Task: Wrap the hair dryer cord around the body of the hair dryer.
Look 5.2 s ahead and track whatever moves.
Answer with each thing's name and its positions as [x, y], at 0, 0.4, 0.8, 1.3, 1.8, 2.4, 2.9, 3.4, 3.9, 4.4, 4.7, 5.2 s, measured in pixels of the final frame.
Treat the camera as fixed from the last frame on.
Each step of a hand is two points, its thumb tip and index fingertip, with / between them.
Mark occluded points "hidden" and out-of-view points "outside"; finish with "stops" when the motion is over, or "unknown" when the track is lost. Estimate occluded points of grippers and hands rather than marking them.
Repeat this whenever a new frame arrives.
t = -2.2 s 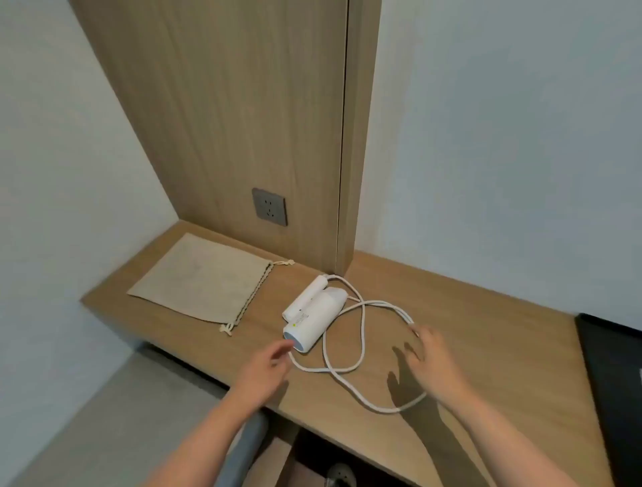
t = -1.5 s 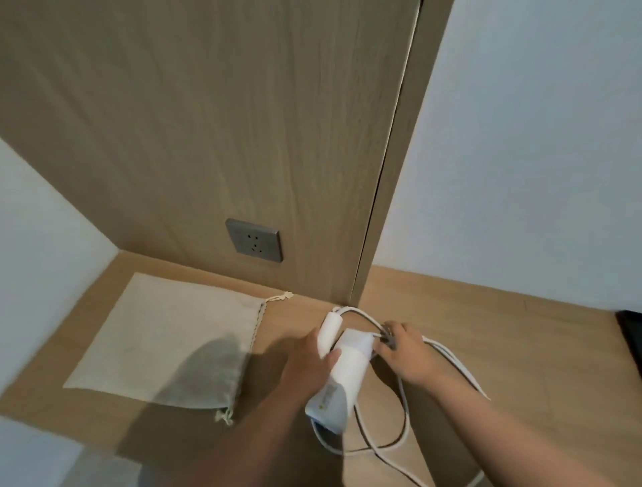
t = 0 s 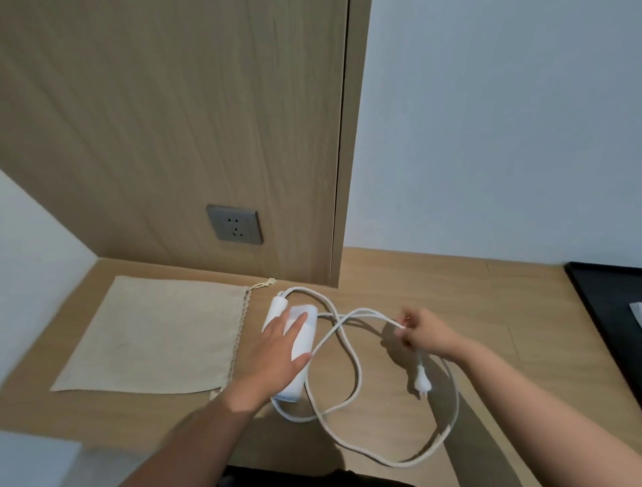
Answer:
white hair dryer with cord: [294, 349] [296, 351] [299, 352] [298, 352] [294, 350] [292, 349] [297, 324] [298, 295] [293, 309] [312, 308] [298, 317] [313, 307]
left hand: [312, 348]/[303, 308] [354, 320]/[355, 285] [327, 309]/[336, 296] [352, 317]/[361, 325] [326, 325]/[317, 301] [315, 354]/[284, 324] [307, 310]/[308, 318] [302, 278]/[311, 286] [313, 320]/[316, 275] [314, 339]/[337, 276] [312, 319]/[333, 295] [297, 291]/[314, 314]
right hand: [397, 331]/[399, 330] [406, 298]/[393, 305] [427, 289]/[418, 290] [448, 289]/[434, 264] [465, 267]/[453, 263] [379, 349]/[371, 349] [430, 314]/[424, 311] [390, 310]/[379, 314] [491, 254]/[477, 241] [368, 254]/[358, 259] [363, 270]/[342, 262] [381, 265]/[378, 273]

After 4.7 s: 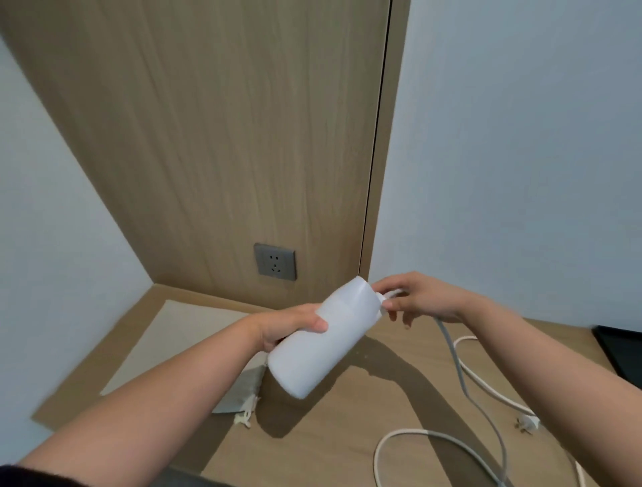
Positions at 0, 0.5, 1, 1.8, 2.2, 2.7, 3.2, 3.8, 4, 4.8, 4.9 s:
white hair dryer with cord: [325, 336] [338, 334] [349, 315] [343, 322] [339, 324] [345, 325] [345, 318] [370, 352] [368, 349] [361, 345] [363, 346]
left hand: [337, 336]/[355, 324] [325, 318]/[337, 343] [318, 298]/[332, 317] [321, 312]/[312, 314] [322, 322]/[306, 318] [337, 327]/[320, 311] [332, 315]/[313, 311] [345, 351]/[339, 325] [338, 349]/[336, 326] [363, 328]/[358, 319] [360, 326]/[358, 318]
right hand: [382, 306]/[365, 297] [400, 304]/[397, 312] [419, 287]/[411, 289] [394, 372]/[391, 364] [397, 354]/[373, 359] [372, 360]/[389, 363] [357, 374]/[378, 383] [367, 291]/[368, 297] [373, 287]/[381, 303] [356, 291]/[386, 306] [359, 290]/[390, 305]

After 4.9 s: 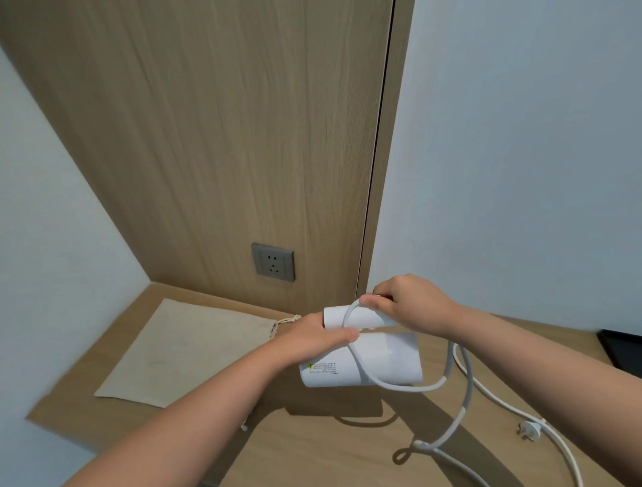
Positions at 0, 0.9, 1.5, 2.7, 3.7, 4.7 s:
white hair dryer with cord: [362, 351] [352, 318] [365, 319] [371, 310] [364, 325] [345, 341]
left hand: [359, 331]/[357, 322] [325, 303]/[338, 314] [341, 303]/[343, 307] [349, 294]/[352, 305] [347, 307]/[351, 321] [343, 323]/[328, 320]
right hand: [359, 294]/[391, 309] [394, 304]/[388, 305] [409, 299]/[402, 294] [423, 281]/[390, 292] [403, 319]/[402, 337] [407, 358]/[393, 349]

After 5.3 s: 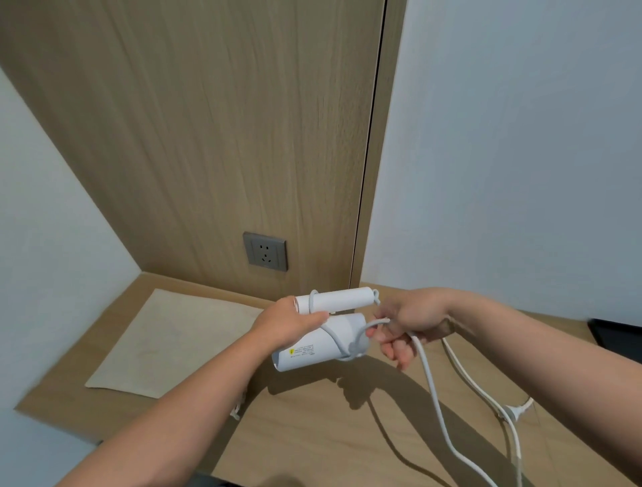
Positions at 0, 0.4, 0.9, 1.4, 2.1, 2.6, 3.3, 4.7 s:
white hair dryer with cord: [323, 332] [334, 358] [352, 375] [343, 382] [339, 334] [335, 330] [332, 331] [343, 370]
left hand: [325, 314]/[311, 310] [339, 332]/[328, 336] [351, 338]/[349, 348] [341, 353]/[344, 351] [321, 312]/[330, 328] [315, 312]/[326, 326] [313, 310]/[318, 327] [348, 342]/[341, 344]
right hand: [374, 340]/[374, 343] [376, 297]/[373, 309] [335, 310]/[336, 314] [360, 310]/[371, 320] [387, 325]/[398, 331] [382, 327]/[383, 346] [362, 363]/[387, 372] [365, 312]/[380, 312]

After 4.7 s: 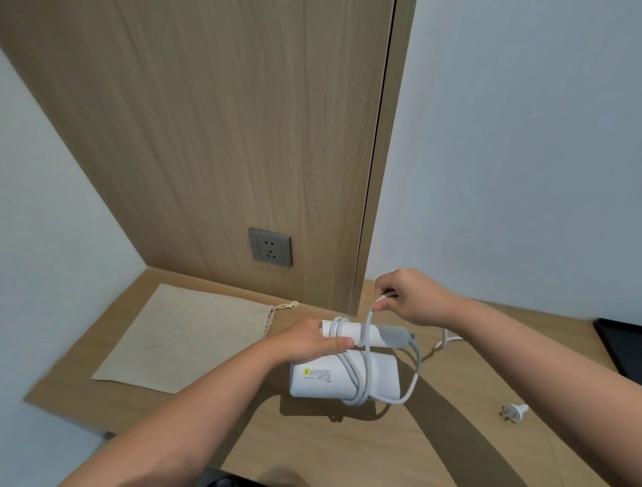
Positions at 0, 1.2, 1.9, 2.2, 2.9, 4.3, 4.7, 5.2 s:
white hair dryer with cord: [347, 365] [348, 373] [329, 335] [332, 337] [335, 338] [322, 354] [338, 363] [347, 370]
left hand: [352, 338]/[346, 341] [346, 346]/[348, 341] [313, 316]/[324, 333] [317, 314]/[325, 337] [320, 316]/[330, 338] [318, 325]/[311, 331] [333, 330]/[328, 340] [349, 339]/[345, 345]
right hand: [370, 308]/[385, 309] [371, 309]/[373, 325] [369, 340]/[370, 358] [361, 357]/[379, 376] [359, 343]/[366, 344] [381, 324]/[380, 330] [375, 298]/[370, 308] [347, 313]/[361, 308]

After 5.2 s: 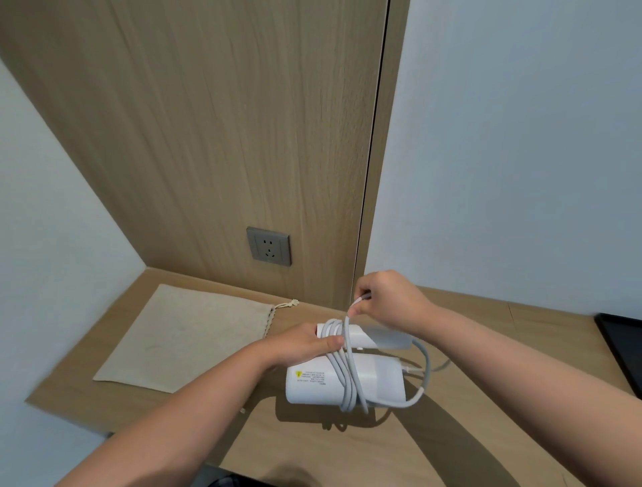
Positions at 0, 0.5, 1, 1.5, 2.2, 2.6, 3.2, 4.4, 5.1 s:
white hair dryer with cord: [347, 369] [347, 361] [355, 363] [347, 368] [353, 342] [357, 340] [364, 330] [351, 327] [356, 323]
left hand: [349, 337]/[345, 343] [348, 336]/[346, 332] [356, 337]/[353, 334] [347, 342]/[346, 336] [359, 332]/[337, 291] [356, 323]/[344, 277] [327, 364]/[350, 294] [329, 367]/[332, 296] [342, 360]/[334, 288]
right hand: [346, 311]/[360, 306] [349, 308]/[364, 301] [348, 312]/[365, 306] [358, 336]/[355, 327] [362, 309]/[363, 308] [367, 306]/[367, 304] [371, 294]/[379, 304] [384, 306]/[393, 314] [377, 352]/[383, 365]

